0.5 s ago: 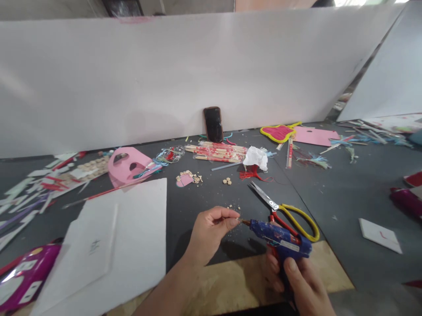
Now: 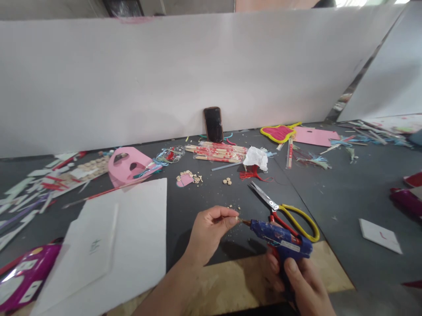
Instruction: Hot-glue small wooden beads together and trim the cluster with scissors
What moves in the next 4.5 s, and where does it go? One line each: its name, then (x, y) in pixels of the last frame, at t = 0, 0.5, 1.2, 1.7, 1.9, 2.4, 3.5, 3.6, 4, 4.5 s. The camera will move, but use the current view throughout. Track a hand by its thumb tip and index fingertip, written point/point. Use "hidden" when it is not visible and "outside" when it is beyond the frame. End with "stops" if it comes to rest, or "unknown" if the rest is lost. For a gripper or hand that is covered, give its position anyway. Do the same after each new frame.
blue hot glue gun: (282, 239) (294, 223) (307, 205) stops
small wooden bead: (237, 219) (212, 203) (205, 208) (201, 206) (205, 209) (215, 219) stops
small wooden bead cluster: hidden (211, 219) (211, 219) (215, 215) (216, 212) (218, 218) stops
left hand: (237, 217)/(237, 216) (211, 204)/(211, 201) (203, 208)/(205, 205) (201, 207)/(203, 204) (204, 210)/(206, 208) (215, 218)/(216, 218) (218, 222)/(217, 223) stops

